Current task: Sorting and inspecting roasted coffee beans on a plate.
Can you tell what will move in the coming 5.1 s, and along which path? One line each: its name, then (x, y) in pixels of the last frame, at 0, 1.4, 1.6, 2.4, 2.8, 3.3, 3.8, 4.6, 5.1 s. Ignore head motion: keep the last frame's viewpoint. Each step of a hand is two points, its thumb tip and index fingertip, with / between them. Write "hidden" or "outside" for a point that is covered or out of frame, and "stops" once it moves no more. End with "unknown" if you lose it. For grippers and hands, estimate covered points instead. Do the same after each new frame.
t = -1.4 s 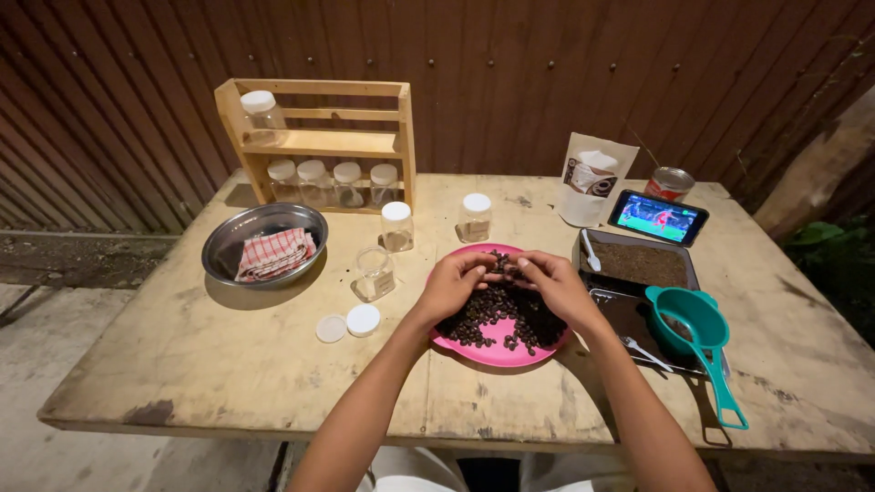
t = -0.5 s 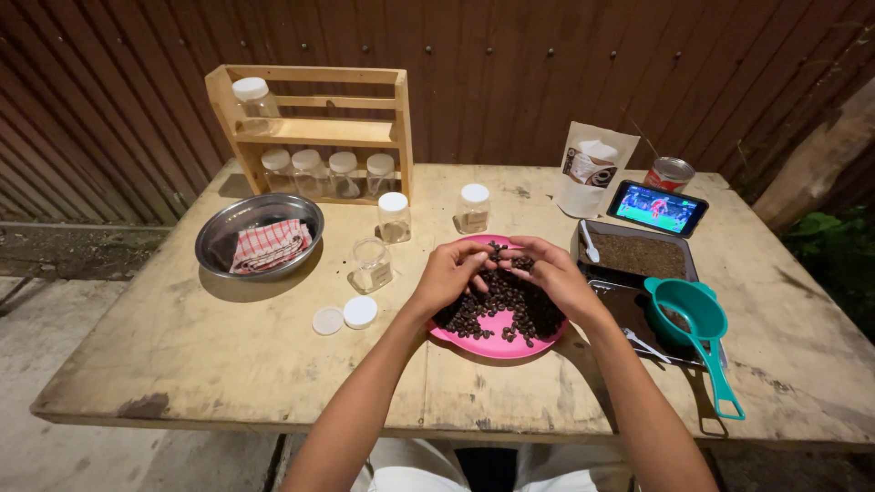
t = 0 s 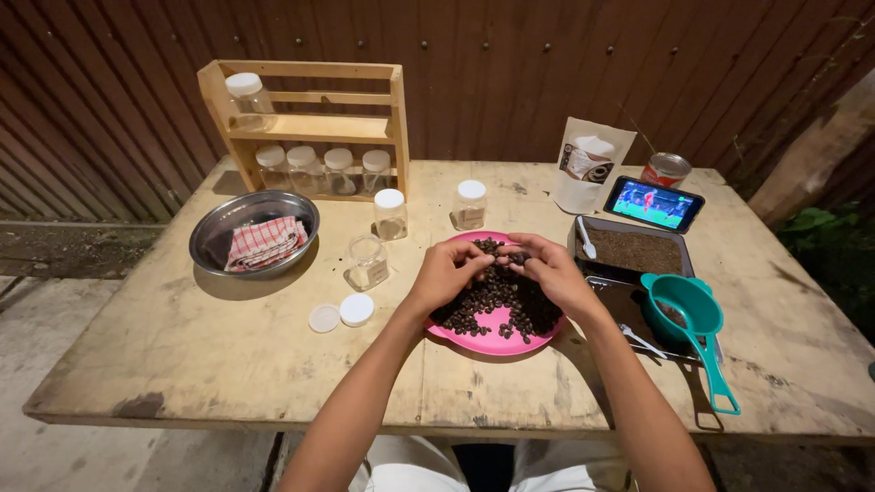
left hand: (490, 261)/(489, 263) (504, 338)/(505, 256) (504, 321)/(502, 263) (484, 259)/(488, 266) (468, 235)/(488, 249) (459, 230)/(487, 248) (458, 229)/(488, 244) (486, 262)/(487, 251) (487, 320)/(471, 270)
right hand: (525, 268)/(507, 233) (512, 339)/(504, 273) (499, 307)/(495, 269) (498, 267)/(495, 266) (518, 249)/(501, 252) (523, 245)/(502, 248) (528, 245)/(508, 239) (516, 271)/(499, 252) (519, 334)/(517, 278)

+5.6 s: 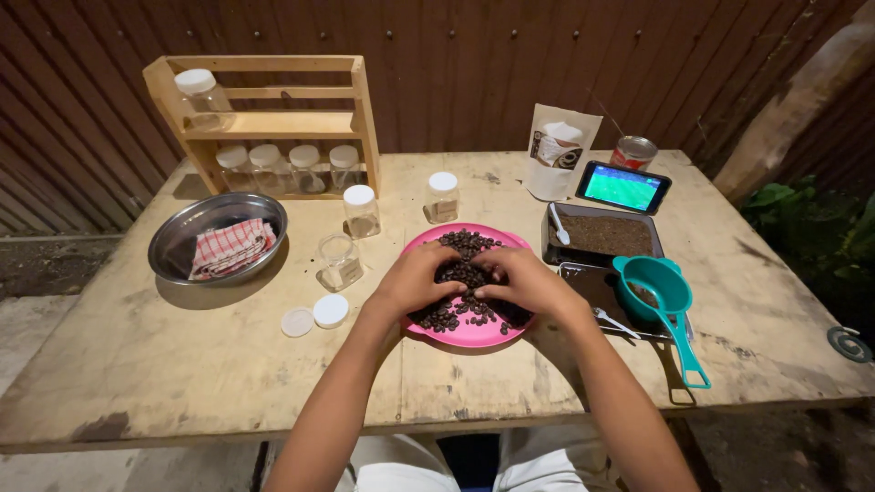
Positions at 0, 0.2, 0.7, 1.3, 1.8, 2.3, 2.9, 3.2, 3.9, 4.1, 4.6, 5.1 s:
left hand: (465, 288)/(464, 257) (467, 300)/(457, 242) (463, 311)/(464, 252) (465, 320)/(465, 249) (469, 283)/(466, 264) (460, 255)/(465, 250) (442, 241)/(460, 235) (442, 237)/(460, 237) (441, 227)/(459, 234) (458, 242)/(464, 239) (468, 284)/(466, 248) (466, 298)/(467, 263)
right hand: (477, 296)/(471, 264) (491, 301)/(488, 243) (488, 297)/(482, 262) (468, 304)/(467, 256) (470, 281)/(464, 262) (478, 264)/(474, 250) (490, 236)/(476, 237) (493, 240)/(478, 238) (494, 242)/(475, 232) (492, 249)/(473, 233) (480, 277)/(469, 248) (473, 289)/(466, 269)

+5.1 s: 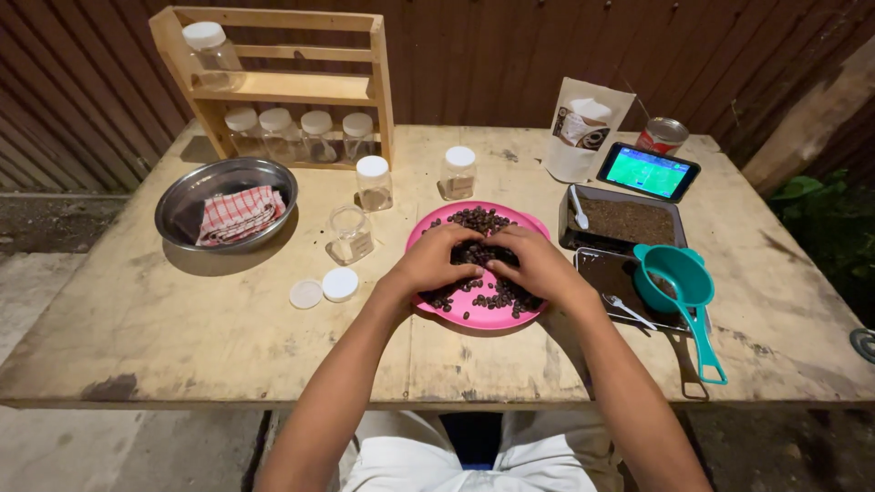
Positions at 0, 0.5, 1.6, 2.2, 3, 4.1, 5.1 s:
left hand: (481, 274)/(484, 238) (478, 257)/(483, 242) (469, 216)/(479, 220) (461, 206)/(478, 221) (449, 194)/(478, 218) (468, 243)/(479, 213) (482, 301)/(482, 234)
right hand: (489, 266)/(482, 245) (491, 260)/(483, 246) (510, 214)/(493, 225) (518, 208)/(493, 224) (519, 208)/(496, 217) (512, 241)/(492, 216) (494, 292)/(493, 240)

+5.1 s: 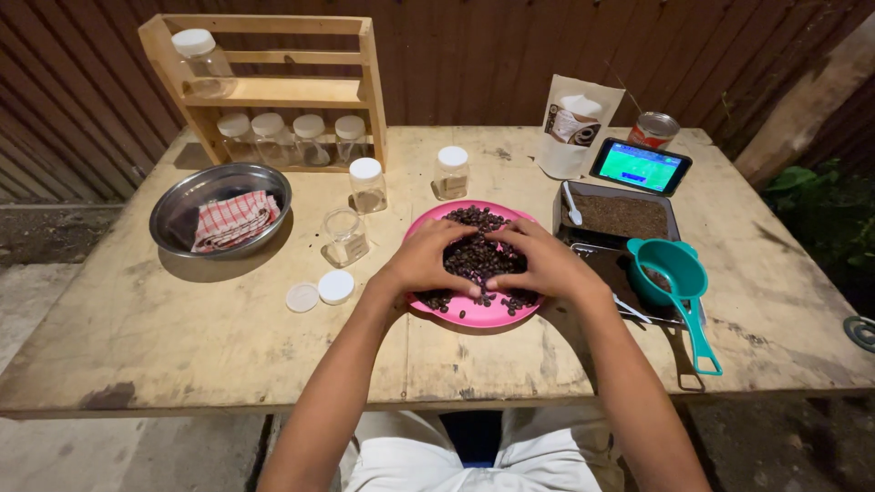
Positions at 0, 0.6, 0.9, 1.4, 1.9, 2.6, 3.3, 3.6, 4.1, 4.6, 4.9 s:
left hand: (478, 299)/(478, 232) (473, 261)/(476, 241) (468, 249)/(471, 241) (464, 225)/(473, 225) (457, 219)/(472, 218) (458, 222)/(474, 219) (467, 226)/(477, 219) (470, 229)/(481, 218) (459, 249)/(470, 214) (438, 302)/(449, 241) (447, 286)/(459, 250)
right hand: (490, 290)/(488, 238) (478, 264)/(476, 242) (481, 257)/(480, 245) (487, 238)/(484, 232) (496, 229)/(488, 226) (506, 218)/(488, 220) (509, 221)/(489, 218) (510, 225)/(490, 209) (495, 251)/(483, 222) (523, 307)/(510, 247) (504, 287)/(497, 253)

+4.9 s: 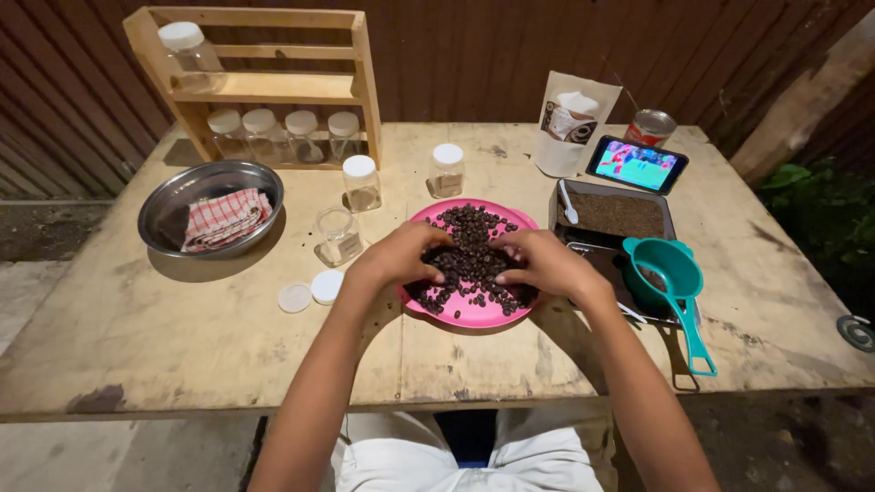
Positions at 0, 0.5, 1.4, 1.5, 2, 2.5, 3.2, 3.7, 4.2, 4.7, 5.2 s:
left hand: (443, 282)/(454, 246) (463, 266)/(463, 216) (465, 251)/(471, 239) (464, 243)/(469, 238) (450, 220)/(462, 226) (442, 204)/(463, 221) (448, 244)/(464, 221) (455, 238)/(461, 221) (457, 236)/(459, 220) (461, 242)/(463, 218) (469, 251)/(471, 223)
right hand: (499, 282)/(492, 249) (487, 263)/(486, 219) (480, 254)/(473, 241) (481, 249)/(475, 235) (491, 222)/(480, 225) (503, 211)/(482, 220) (509, 244)/(483, 218) (506, 241)/(483, 219) (502, 237)/(484, 218) (502, 236)/(486, 219) (497, 237)/(477, 217)

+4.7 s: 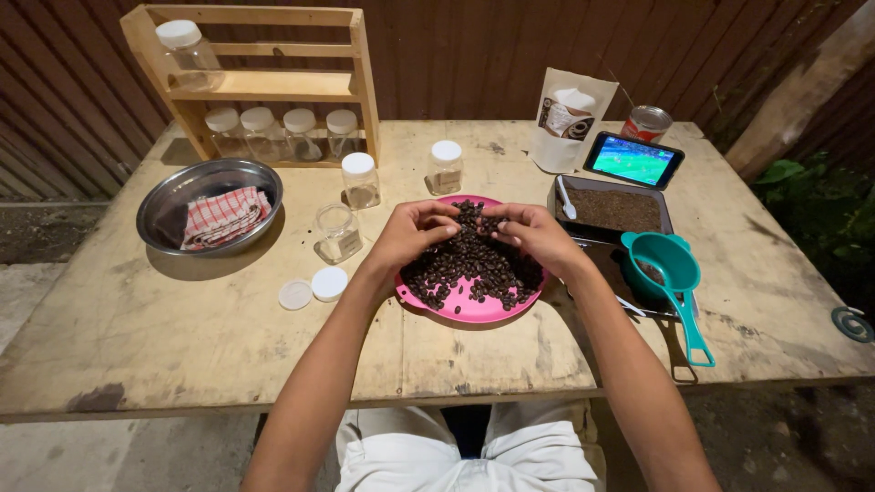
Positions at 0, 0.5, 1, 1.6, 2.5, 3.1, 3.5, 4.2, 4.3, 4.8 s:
left hand: (458, 235)/(459, 210) (466, 244)/(468, 215) (471, 290)/(476, 223) (464, 267)/(470, 238) (450, 212)/(463, 211) (448, 212)/(461, 208) (466, 222)/(469, 205) (470, 221)/(467, 212) (465, 217)/(465, 209) (456, 211)/(462, 197)
right hand: (499, 229)/(483, 211) (495, 229)/(473, 210) (477, 259)/(478, 225) (478, 261)/(472, 240) (491, 212)/(482, 210) (500, 199)/(477, 206) (493, 220)/(477, 209) (486, 225)/(468, 215) (488, 225)/(468, 214) (493, 222)/(473, 210)

